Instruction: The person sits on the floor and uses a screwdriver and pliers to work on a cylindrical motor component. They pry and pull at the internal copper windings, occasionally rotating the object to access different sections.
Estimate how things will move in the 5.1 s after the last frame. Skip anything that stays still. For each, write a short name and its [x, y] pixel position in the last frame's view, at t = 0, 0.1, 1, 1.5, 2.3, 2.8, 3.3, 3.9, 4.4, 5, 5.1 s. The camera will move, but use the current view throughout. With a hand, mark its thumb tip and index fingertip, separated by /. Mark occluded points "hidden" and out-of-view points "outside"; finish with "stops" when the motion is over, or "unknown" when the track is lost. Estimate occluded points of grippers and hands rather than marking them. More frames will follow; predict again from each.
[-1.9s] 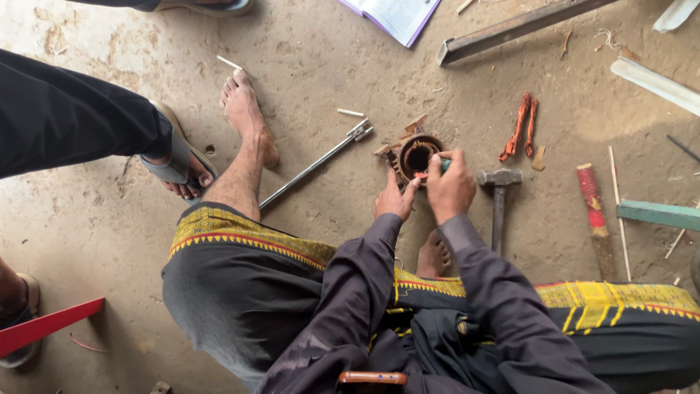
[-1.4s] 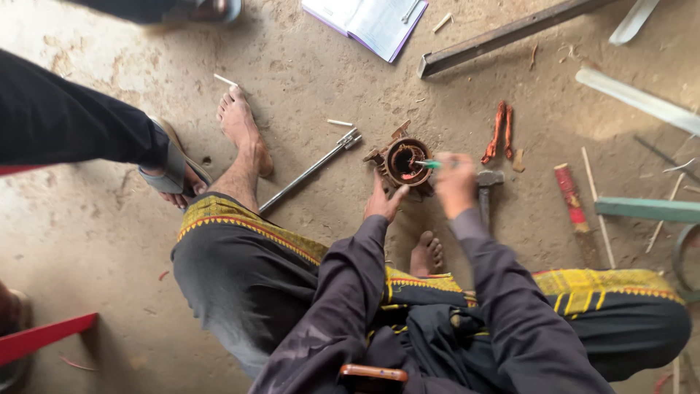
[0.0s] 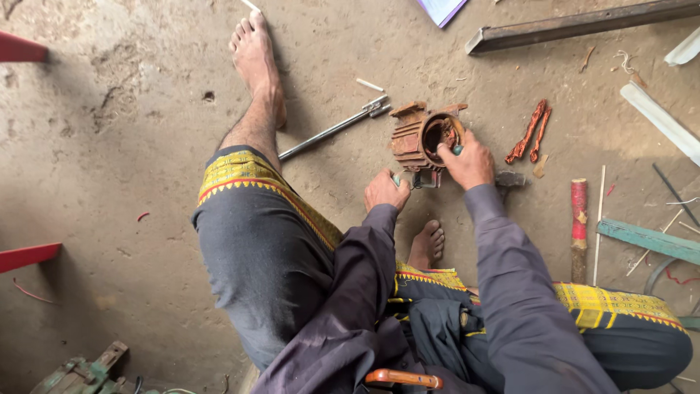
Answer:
rusty finned motor housing with copper windings: [429, 140] [429, 140] [420, 132] [421, 131] [418, 135] [426, 143] [434, 143] [424, 147] [423, 142] [414, 137] [407, 150]
green-handled screwdriver: [457, 150] [461, 148] [455, 143] [456, 141] [459, 138] [475, 134] [484, 153] [474, 149] [474, 142] [458, 181] [459, 196]
left hand: [403, 180]/[393, 179] [405, 178]/[395, 176] [392, 168]/[382, 169] [391, 168]/[380, 167] [399, 178]/[388, 175] [432, 196]/[411, 190] [433, 199]/[411, 184] [421, 203]/[402, 187] [420, 199]/[402, 183] [388, 169]/[364, 148] [383, 165]/[368, 145]
right hand: [440, 145]/[461, 139] [445, 145]/[461, 136] [435, 136]/[447, 133] [429, 136]/[448, 134] [439, 140]/[450, 127] [452, 146]/[455, 121] [463, 156]/[466, 135] [448, 153]/[458, 127] [450, 147]/[456, 124] [441, 163]/[448, 156] [457, 161]/[455, 157]

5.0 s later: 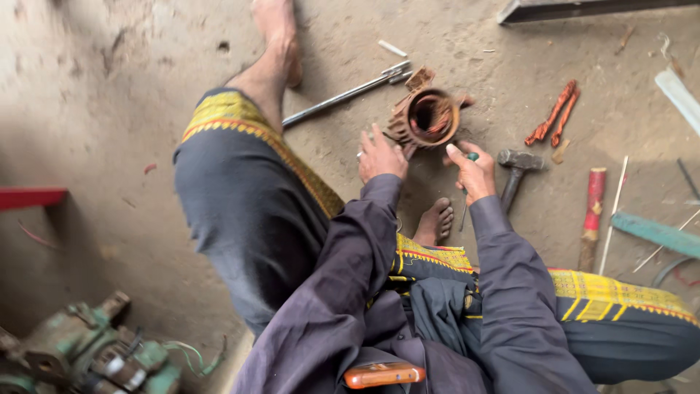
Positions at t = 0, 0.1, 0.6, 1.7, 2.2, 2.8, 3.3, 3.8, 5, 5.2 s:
rusty finned motor housing with copper windings: [428, 117] [418, 131] [413, 127] [413, 130] [415, 127] [412, 129] [413, 130] [414, 129] [410, 123] [414, 115]
green-handled screwdriver: [469, 170] [469, 186] [480, 143] [433, 167] [432, 167] [447, 105] [434, 111] [478, 146] [433, 166] [441, 158]
left hand: [396, 151]/[372, 126] [391, 146]/[378, 122] [403, 144]/[381, 119] [414, 172]/[381, 104] [412, 168]/[386, 102] [411, 169]/[384, 104] [413, 169]/[385, 103] [413, 169]/[384, 102] [410, 163]/[370, 105] [415, 157]/[384, 94]
right hand: [453, 149]/[462, 143] [471, 148]/[469, 144] [498, 136]/[507, 131] [424, 166]/[436, 165] [425, 171]/[435, 164] [429, 88]/[443, 104] [440, 44]/[434, 72] [555, 122]/[522, 141] [425, 173]/[435, 158] [439, 167]/[442, 165]

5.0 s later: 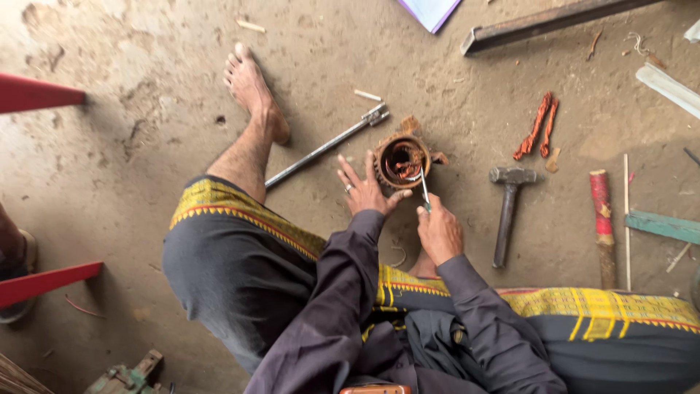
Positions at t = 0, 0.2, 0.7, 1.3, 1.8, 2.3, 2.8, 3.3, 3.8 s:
rusty finned motor housing with copper windings: [402, 161] [405, 153] [416, 137] stops
green-handled screwdriver: [427, 199] [435, 191] [441, 162] [442, 170] [449, 158] [429, 127] [459, 163] [451, 159] [439, 117]
left hand: [408, 197]/[362, 150] [413, 191]/[374, 138] [416, 176]/[388, 118] [415, 174]/[386, 114] [417, 170]/[388, 115] [424, 170]/[387, 116] stops
right hand: [420, 207]/[428, 192] [433, 199]/[438, 196] [441, 162]/[443, 173] [440, 171]/[445, 169] [442, 160]/[451, 149] [418, 79]/[422, 78] [462, 158]/[464, 150] [443, 156]/[447, 147] [422, 92]/[423, 114]

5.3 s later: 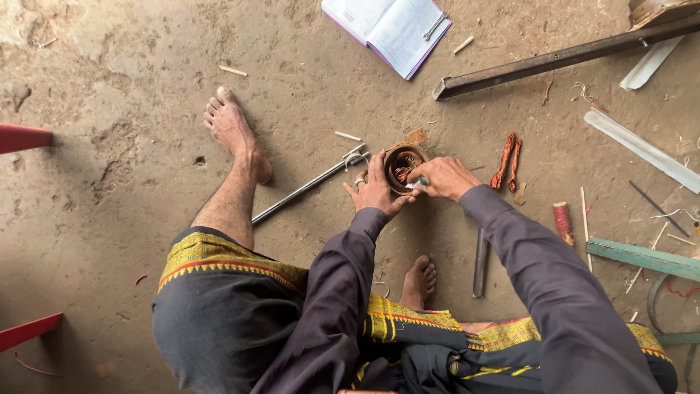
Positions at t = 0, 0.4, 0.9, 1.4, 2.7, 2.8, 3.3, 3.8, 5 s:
rusty finned motor housing with copper windings: [405, 169] [407, 168] [407, 168] [405, 167] [419, 186] stops
green-handled screwdriver: [421, 181] [444, 185] [445, 189] hidden [461, 152] [475, 99] [498, 198] [502, 228] [502, 228]
left hand: [415, 202]/[378, 152] [415, 204]/[380, 152] [414, 202]/[378, 151] [414, 199]/[376, 148] [381, 220]/[362, 197] [387, 220]/[368, 198] [380, 209]/[361, 188] [365, 201]/[351, 184] [373, 204]/[365, 186]
right hand: [418, 190]/[412, 176] [434, 176]/[434, 175] [425, 183]/[442, 174] [416, 173]/[425, 177] [437, 117]/[447, 107] [450, 83]/[458, 57] [492, 202]/[498, 186] [445, 192]/[451, 174] [421, 207]/[451, 182]

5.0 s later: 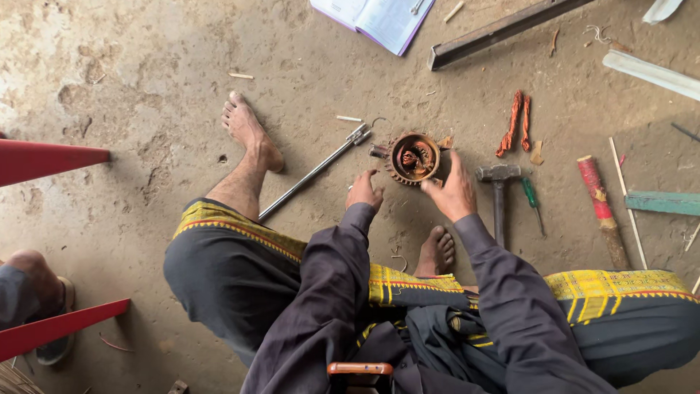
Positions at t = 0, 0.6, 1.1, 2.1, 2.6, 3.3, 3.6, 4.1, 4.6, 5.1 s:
rusty finned motor housing with copper windings: [413, 159] [406, 161] [415, 158] [411, 170] [398, 125] [406, 118] [401, 126] [411, 125] [413, 128] [398, 175]
left hand: [382, 187]/[373, 170] [383, 190]/[376, 176] [386, 190]/[379, 177] [371, 192]/[366, 178] [382, 169]/[366, 147] [369, 136]/[361, 119] [366, 133]/[364, 114] [371, 135]/[379, 112] [372, 138]/[380, 116] [352, 153]/[345, 156]
right hand: [425, 181]/[453, 152] [413, 156]/[411, 158] [429, 192]/[451, 173] [437, 154]/[440, 152] [400, 78]/[408, 89] [427, 88]/[428, 78] [429, 114]/[437, 97] [438, 116]/[449, 103] [439, 121]/[449, 105] [429, 157]/[434, 160]

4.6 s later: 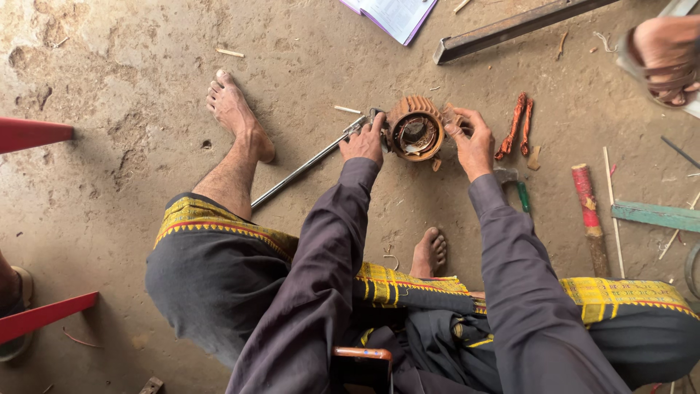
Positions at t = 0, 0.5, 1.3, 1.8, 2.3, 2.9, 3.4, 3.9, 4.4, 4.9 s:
rusty finned motor housing with copper windings: [416, 130] [396, 177] [402, 226] [392, 215] [391, 194] [419, 189] [415, 185] stops
left hand: [371, 138]/[381, 114] [348, 151]/[340, 153] [431, 194]/[425, 189] [373, 199]/[373, 203] [374, 199]/[387, 208] [406, 209]/[394, 204] [407, 192]/[406, 184] [409, 186]/[409, 179] stops
right hand: [445, 126]/[456, 110] [431, 163]/[434, 164] [410, 246]/[419, 249] [405, 214]/[412, 184] [407, 193]/[405, 189] [433, 200]/[434, 186] [432, 202]/[428, 196] [435, 190]/[426, 176] [442, 199]/[426, 184] [439, 203]/[417, 184]

